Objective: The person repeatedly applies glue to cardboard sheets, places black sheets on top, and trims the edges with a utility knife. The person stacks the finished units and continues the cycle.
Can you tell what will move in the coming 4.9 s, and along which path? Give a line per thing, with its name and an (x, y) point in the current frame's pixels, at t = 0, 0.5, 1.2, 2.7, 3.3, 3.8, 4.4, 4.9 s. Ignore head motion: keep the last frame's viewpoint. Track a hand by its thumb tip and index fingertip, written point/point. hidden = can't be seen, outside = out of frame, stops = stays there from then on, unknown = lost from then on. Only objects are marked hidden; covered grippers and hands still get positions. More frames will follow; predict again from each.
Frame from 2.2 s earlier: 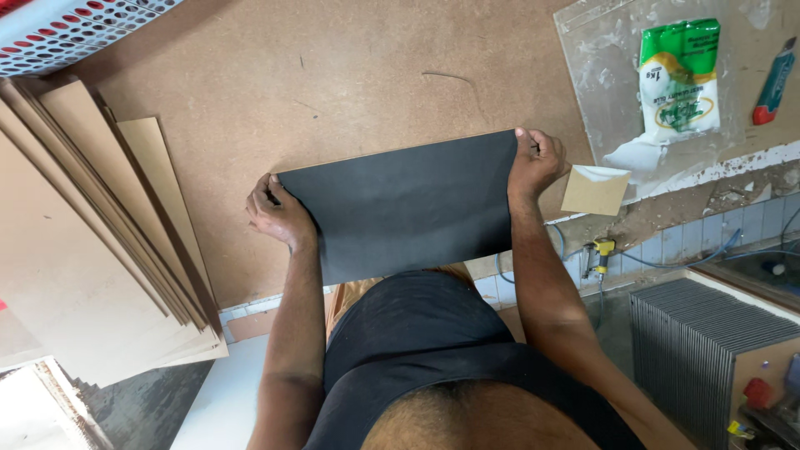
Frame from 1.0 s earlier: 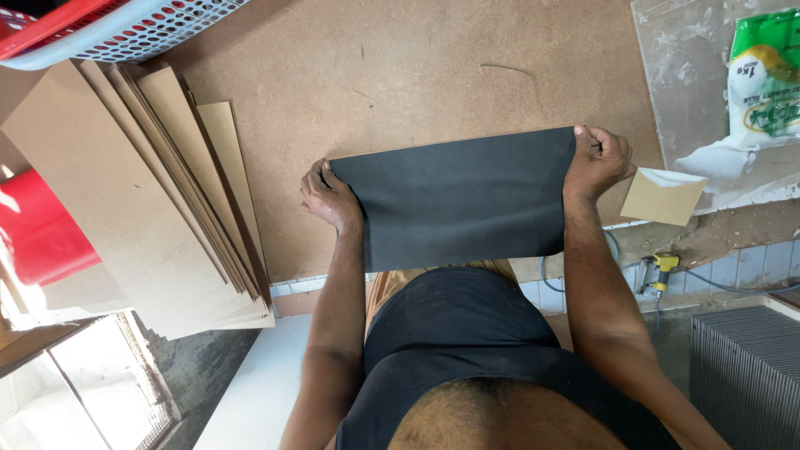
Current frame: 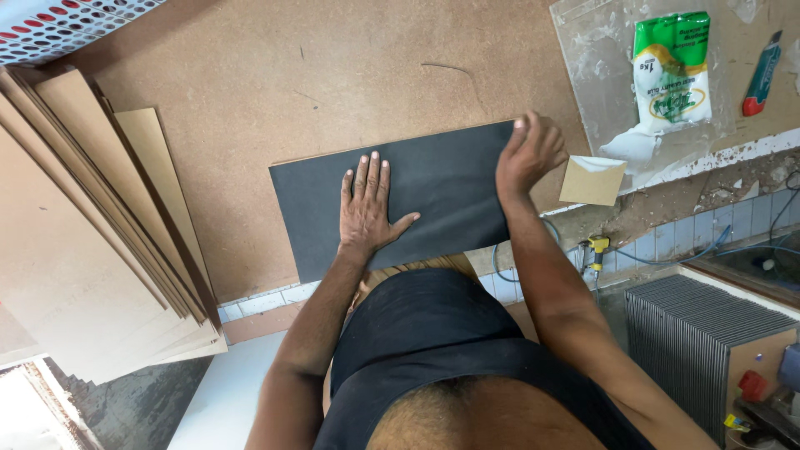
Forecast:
black sheet: (398, 202) (398, 195) (398, 195) (398, 195) (398, 195) (398, 195) (424, 194) hidden
left hand: (419, 217)/(384, 164) (424, 215)/(388, 160) (426, 205)/(384, 159) (335, 213)/(290, 194) (317, 192)/(265, 160) (325, 189)/(276, 156) (393, 264)/(400, 235) (318, 221)/(246, 241)
right hand: (511, 123)/(521, 115) (459, 162)/(507, 124) (486, 207)/(533, 179) (448, 170)/(496, 128) (447, 163)/(493, 124) (411, 219)/(449, 171) (476, 255)/(489, 212) (479, 211)/(481, 200)

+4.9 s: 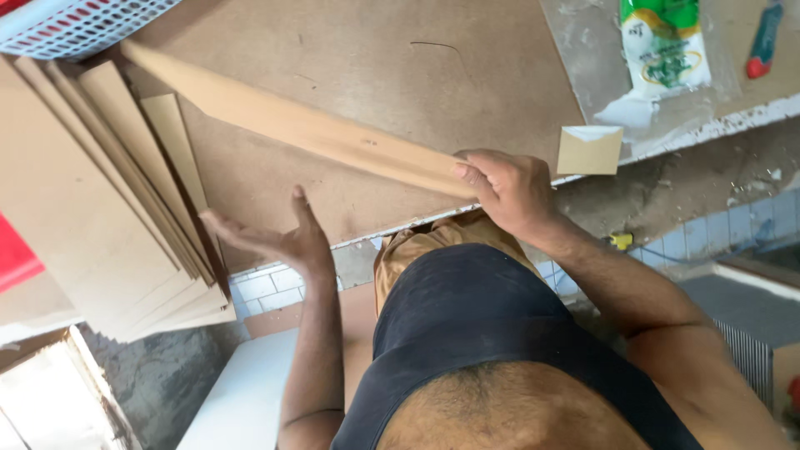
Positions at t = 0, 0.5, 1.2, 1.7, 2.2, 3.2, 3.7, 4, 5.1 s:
cardboard sheet: (306, 125) (312, 167) (310, 168) (321, 155) (321, 155) (321, 155) (331, 189) (398, 132) hidden
teal and red utility knife: (764, 40) (679, 27) (635, 21) (313, 60) (298, 62) (488, 193) (454, 124) (470, 98) (524, 11)
left hand: (303, 191)/(231, 209) (311, 224)/(312, 220) (346, 179)/(300, 170) (368, 150)/(309, 98) (314, 145)/(314, 105) (344, 139)/(286, 103) (358, 253)/(350, 245) (390, 245)/(383, 224) (205, 200)/(137, 215)
right hand: (457, 170)/(460, 161) (697, 31)/(723, 27) (625, 18)/(646, 3) (318, 68)/(304, 40) (300, 69)/(282, 48) (474, 193)/(462, 172) (447, 148)/(448, 125) (500, 129)/(474, 115) outside

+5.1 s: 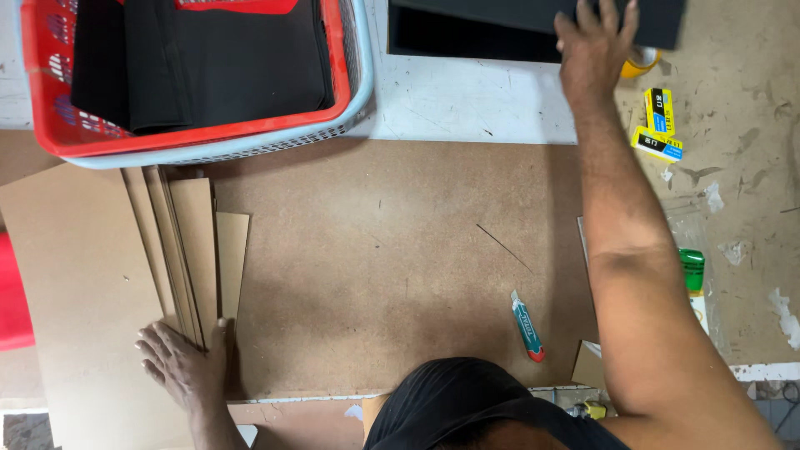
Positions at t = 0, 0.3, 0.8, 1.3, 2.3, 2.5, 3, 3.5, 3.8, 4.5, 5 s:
black sheet: (535, 15) (469, 75) (469, 75) (469, 75) hidden hidden hidden hidden hidden hidden hidden
cardboard sheet: hidden hidden hidden (448, 278) (458, 296) (460, 302) (467, 326) (471, 324) (472, 328) (394, 318) (419, 318)
small glue spreader card: (589, 364) (589, 364) (589, 364) (583, 347) (649, 331) (636, 332) (534, 386) (432, 410) (405, 375) (477, 382) (415, 412)
left hand: (221, 322)/(151, 324) (189, 323)/(183, 321) (236, 319)/(236, 320) (386, 351)/(393, 346) (472, 369)/(453, 315) (471, 377)/(455, 323) (374, 347)/(377, 317) (377, 336)/(379, 302) (379, 333)/(379, 297) (364, 360)/(348, 370) (366, 330)/(362, 287)
right hand: (571, 43)/(559, 40) (502, 208)/(507, 201) (521, 288)/(543, 273) (568, 354)/(573, 363) (639, 349)/(644, 334) (628, 354)/(631, 340) (536, 397)/(530, 385) (444, 419)/(440, 403) (412, 394)/(412, 384) (481, 391)/(478, 379) (418, 419)/(417, 405)

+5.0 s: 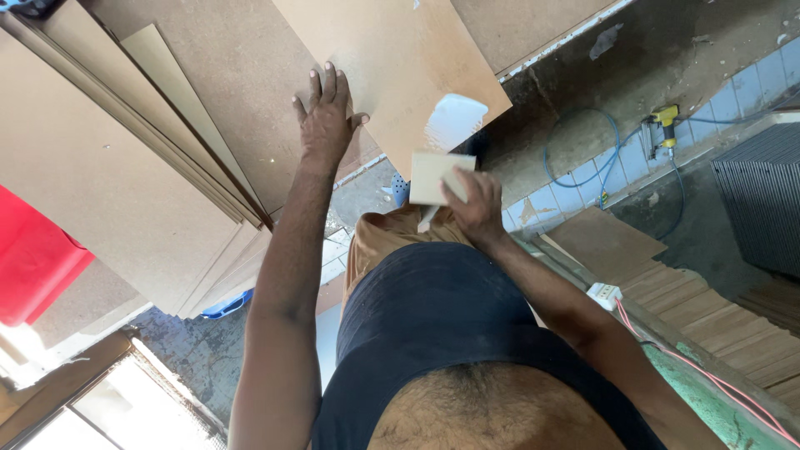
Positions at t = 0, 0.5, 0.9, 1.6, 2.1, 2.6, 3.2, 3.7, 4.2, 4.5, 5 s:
cardboard sheet: (394, 63) (394, 63) (394, 63) (447, 61) (454, 47) (454, 47) (454, 47) (454, 47) (454, 47) (454, 47) (432, 37)
small glue spreader card: (441, 179) (402, 173) (401, 133) (574, 71) (509, 135) (461, 96) (379, 144) (366, 127) (379, 110) (375, 139) (448, 128)
left hand: (365, 123)/(338, 72) (368, 121)/(344, 71) (360, 116)/(347, 69) (329, 139)/(313, 112) (349, 145)/(324, 88) (346, 135)/(310, 78) (335, 127)/(297, 69) (326, 115)/(303, 73) (325, 108)/(313, 68) (327, 109)/(314, 68) (342, 121)/(333, 122)
right hand: (449, 187)/(443, 173) (426, 173)/(420, 167) (422, 144)/(417, 139) (591, 78)/(583, 75) (521, 146)/(512, 130) (473, 131)/(468, 113) (402, 144)/(399, 149) (395, 135)/(389, 129) (398, 124)/(398, 116) (394, 159)/(392, 157) (464, 137)/(459, 126)

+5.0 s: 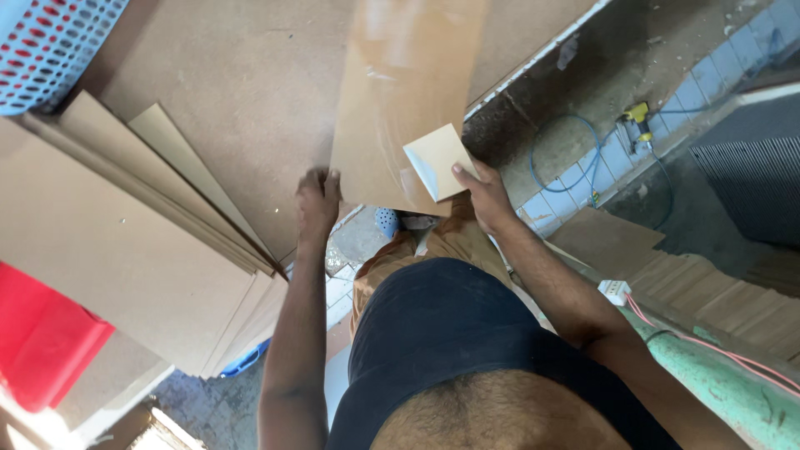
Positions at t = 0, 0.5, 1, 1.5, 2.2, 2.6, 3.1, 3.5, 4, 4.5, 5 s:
cardboard sheet: (406, 87) (341, 79) (347, 92) (347, 92) (390, 111) (380, 107) (395, 96) (395, 96) (390, 100) (314, 127) (314, 127)
small glue spreader card: (440, 162) (471, 132) (418, 210) (391, 188) (508, 119) (494, 64) (458, 109) (377, 206) (474, 81) (563, 9) outside
left hand: (340, 178)/(332, 179) (364, 179)/(343, 161) (364, 176)/(336, 145) (355, 171)/(341, 145) (388, 193)/(359, 161) (365, 228)/(304, 198) (356, 213)/(315, 189) (359, 212)/(322, 188) (356, 216)/(313, 194) (269, 211)/(232, 213) (59, 87)/(20, 79)
right hand: (457, 169)/(451, 158) (474, 146)/(471, 137) (433, 211)/(424, 201) (412, 183)/(408, 181) (514, 127)/(508, 122) (506, 77)/(505, 70) (491, 124)/(483, 112) (416, 187)/(412, 183) (486, 91)/(491, 84) (557, 36)/(554, 28) (557, 132)/(553, 130)

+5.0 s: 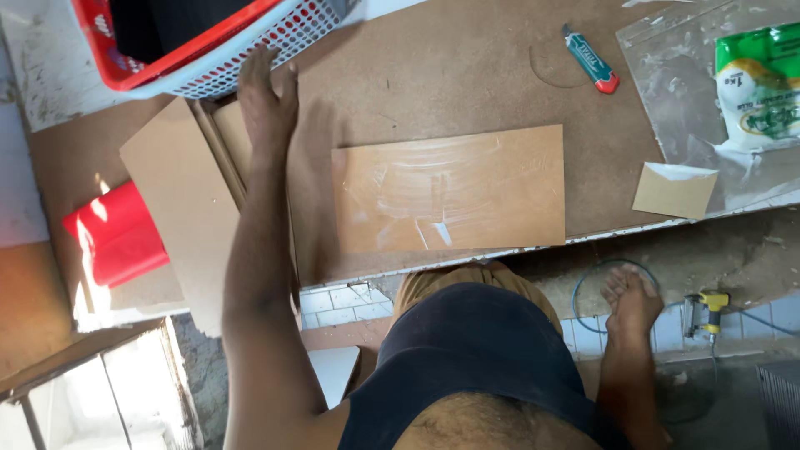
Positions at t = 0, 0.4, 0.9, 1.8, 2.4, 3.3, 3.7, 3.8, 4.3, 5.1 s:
black sheet: hidden hidden hidden (619, 280) (538, 280) (504, 300) (520, 283) (518, 278) (511, 268) (493, 209)
left hand: (292, 66)/(272, 50) outside outside (597, 223)/(604, 147) (427, 261)/(420, 256) (392, 291)/(383, 284) (408, 272)/(402, 272) (417, 265)/(412, 268) (393, 245)/(392, 247) (376, 176)/(373, 175)
right hand: (630, 269)/(626, 265) (591, 308)/(589, 304) (699, 315)/(717, 316) (776, 270)/(796, 256) (649, 239)/(654, 233) (609, 268)/(615, 260) (617, 261)/(615, 259) (630, 251)/(626, 249) (643, 231)/(643, 229) (621, 151)/(627, 152)

